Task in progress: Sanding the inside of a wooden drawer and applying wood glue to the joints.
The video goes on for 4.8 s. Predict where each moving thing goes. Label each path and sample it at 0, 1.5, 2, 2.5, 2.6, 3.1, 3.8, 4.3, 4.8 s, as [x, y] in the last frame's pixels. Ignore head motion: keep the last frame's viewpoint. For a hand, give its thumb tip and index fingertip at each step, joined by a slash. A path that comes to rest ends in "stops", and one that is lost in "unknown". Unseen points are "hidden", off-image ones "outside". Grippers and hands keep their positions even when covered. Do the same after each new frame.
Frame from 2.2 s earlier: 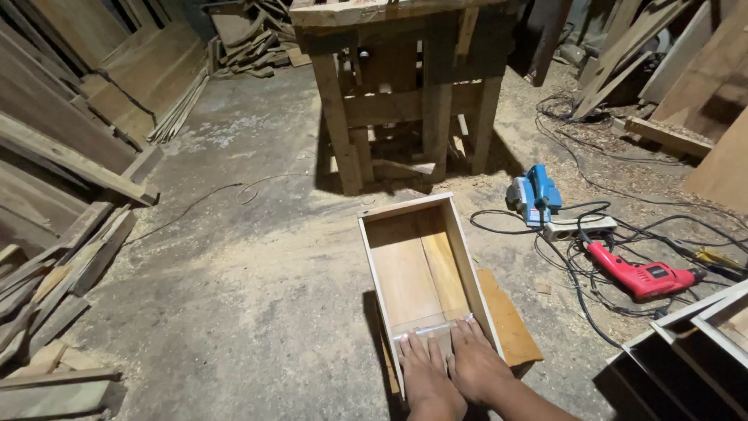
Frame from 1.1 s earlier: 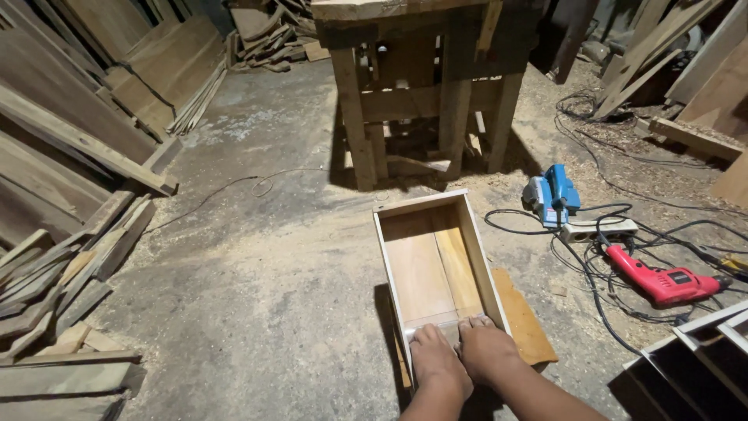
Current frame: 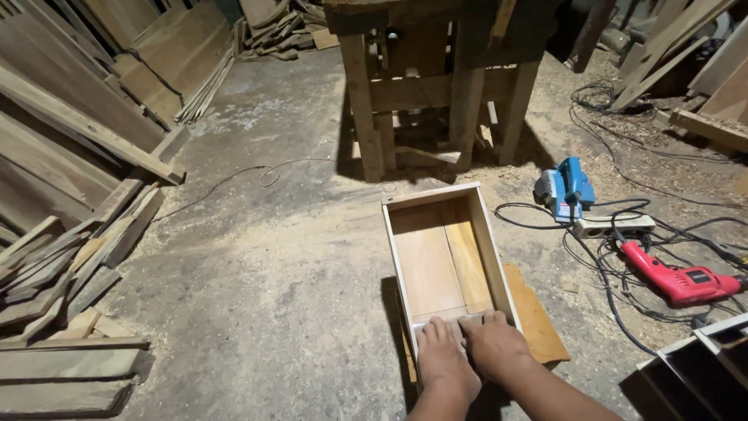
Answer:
left hand: [464, 367]/[443, 324] [470, 370]/[461, 354] [470, 367]/[459, 346] [468, 372]/[451, 324] [468, 375]/[449, 328] [470, 379]/[440, 361] [458, 350]/[444, 334] [466, 362]/[441, 335] [454, 363]/[439, 340]
right hand: [470, 341]/[462, 321] [482, 350]/[476, 345] [484, 365]/[476, 342] [474, 347]/[470, 327] [475, 348]/[473, 326] [476, 350]/[477, 330] [468, 348]/[457, 331] [470, 350]/[455, 324] [480, 347]/[477, 330]

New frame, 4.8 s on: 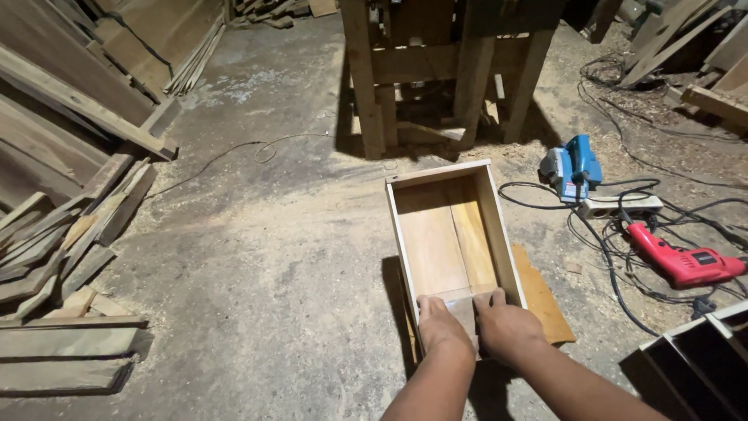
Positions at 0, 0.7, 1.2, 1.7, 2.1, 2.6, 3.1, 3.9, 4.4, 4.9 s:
left hand: [457, 339]/[442, 317] [467, 330]/[446, 320] [481, 352]/[466, 329] [469, 332]/[452, 300] [470, 326]/[451, 302] [471, 328]/[440, 308] [469, 324]/[435, 316] [465, 330]/[445, 315] [474, 340]/[459, 302] [503, 385]/[471, 343]
right hand: [485, 324]/[482, 307] [480, 321]/[484, 298] [478, 319]/[482, 298] [480, 317]/[481, 306] [478, 325]/[468, 301] [479, 322]/[473, 304] [474, 316]/[487, 301] [481, 319]/[483, 295] [482, 317]/[473, 298] [484, 318]/[472, 299]

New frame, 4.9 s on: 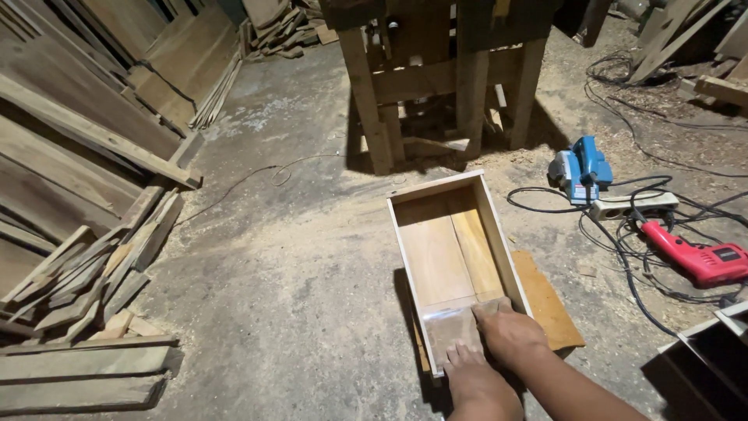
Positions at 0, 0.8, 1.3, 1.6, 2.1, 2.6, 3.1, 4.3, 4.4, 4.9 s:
wooden drawer: [459, 270] [459, 270] [459, 270] [459, 270] [459, 270] [459, 270] [469, 275] [507, 297] stops
clear plastic sheet: [465, 319] [468, 317] [468, 317] [468, 316] [470, 316] [472, 316] [466, 323] [444, 315] stops
left hand: [510, 394]/[478, 353] [477, 343]/[457, 320] [481, 343]/[468, 308] [483, 343]/[466, 306] [478, 334]/[465, 306] [483, 328]/[465, 305] [493, 338]/[463, 307] [465, 354]/[444, 294] [464, 349]/[444, 293] [465, 340]/[445, 292]
right hand: [487, 327]/[476, 309] [481, 329]/[476, 308] [488, 328]/[480, 310] [486, 324]/[478, 306] [485, 326]/[478, 306] [504, 238]/[528, 227] [514, 286]/[523, 302] [498, 340]/[487, 364] [496, 339]/[492, 357] [497, 335]/[495, 352]

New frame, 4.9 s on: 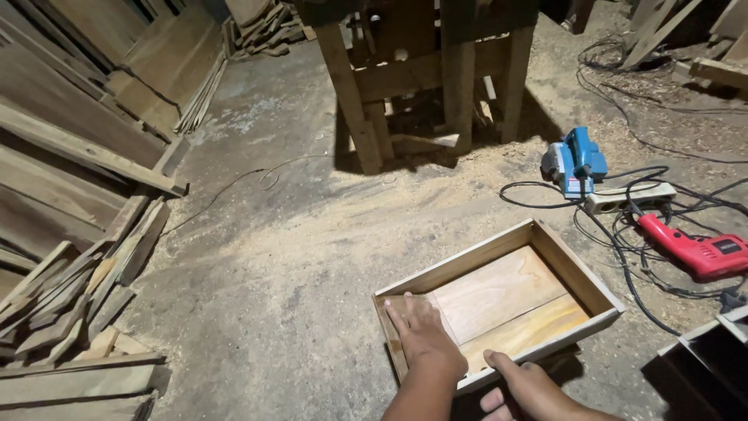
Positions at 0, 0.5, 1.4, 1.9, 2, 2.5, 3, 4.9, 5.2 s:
clear plastic sheet: [430, 332] [432, 336] [432, 335] [429, 338] [430, 338] [434, 339] [433, 339] [435, 346] [431, 352]
small white glue bottle: hidden hidden hidden [596, 340] [541, 319] [477, 322] [481, 318] hidden hidden
left hand: [454, 358]/[433, 306] [454, 366]/[434, 308] [456, 361]/[430, 304] [455, 370]/[430, 308] [452, 372]/[429, 307] [453, 380]/[436, 313] [452, 375]/[433, 311] [395, 346]/[399, 334] [404, 359]/[402, 348]
right hand: [488, 351]/[488, 368] [596, 389]/[615, 387] [629, 364]/[627, 340] [601, 361]/[595, 319] [545, 321]/[534, 287] [474, 331]/[471, 314] [482, 329]/[478, 316] unknown

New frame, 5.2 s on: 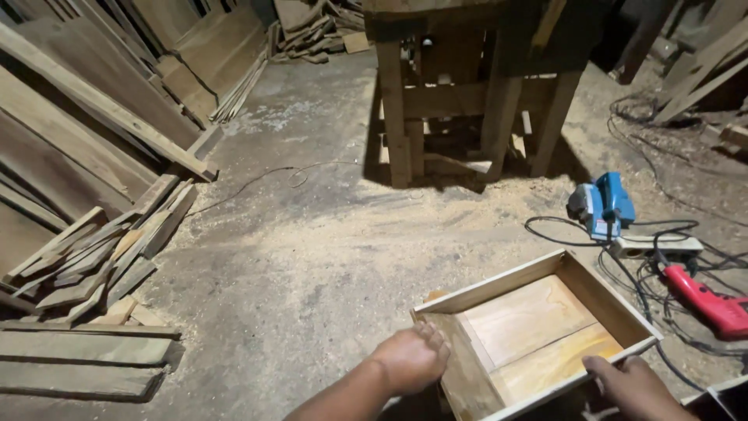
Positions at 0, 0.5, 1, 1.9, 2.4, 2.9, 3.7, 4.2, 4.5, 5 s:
wooden drawer: [529, 336] [536, 333] [541, 337] stops
clear plastic sheet: [466, 360] [493, 377] stops
left hand: [439, 362]/[436, 352] [474, 395]/[469, 391] [466, 402]/[474, 387] [453, 409]/[482, 367] [454, 417]/[477, 359] [454, 417]/[470, 361] [453, 411]/[466, 376] [461, 410]/[463, 385] [466, 400]/[464, 381] [459, 414]/[485, 358]
right hand: [592, 355]/[605, 373] [544, 400]/[547, 373] [493, 418]/[492, 393] outside/[504, 388] outside/[516, 402] outside/[520, 410] outside/[483, 367] outside/[498, 370] stops

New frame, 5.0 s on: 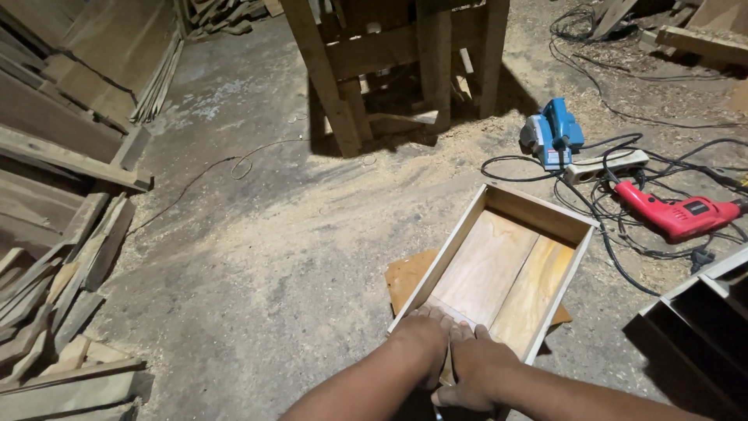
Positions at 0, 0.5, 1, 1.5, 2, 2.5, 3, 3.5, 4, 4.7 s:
left hand: [426, 383]/[445, 321] [428, 378]/[447, 323] [424, 377]/[449, 317] [436, 365]/[446, 329] [442, 396]/[460, 341] [430, 394]/[467, 341] [435, 401]/[499, 359] [440, 400]/[498, 358] [434, 403]/[494, 360] [432, 412]/[494, 362]
right hand: [438, 403]/[454, 329] [468, 393]/[464, 367] outside/[472, 372] [459, 418]/[477, 356] [473, 415]/[485, 377] [490, 401]/[486, 340] [497, 354]/[484, 326] [505, 317]/[480, 294] [606, 405]/[593, 363] [596, 404]/[590, 385]

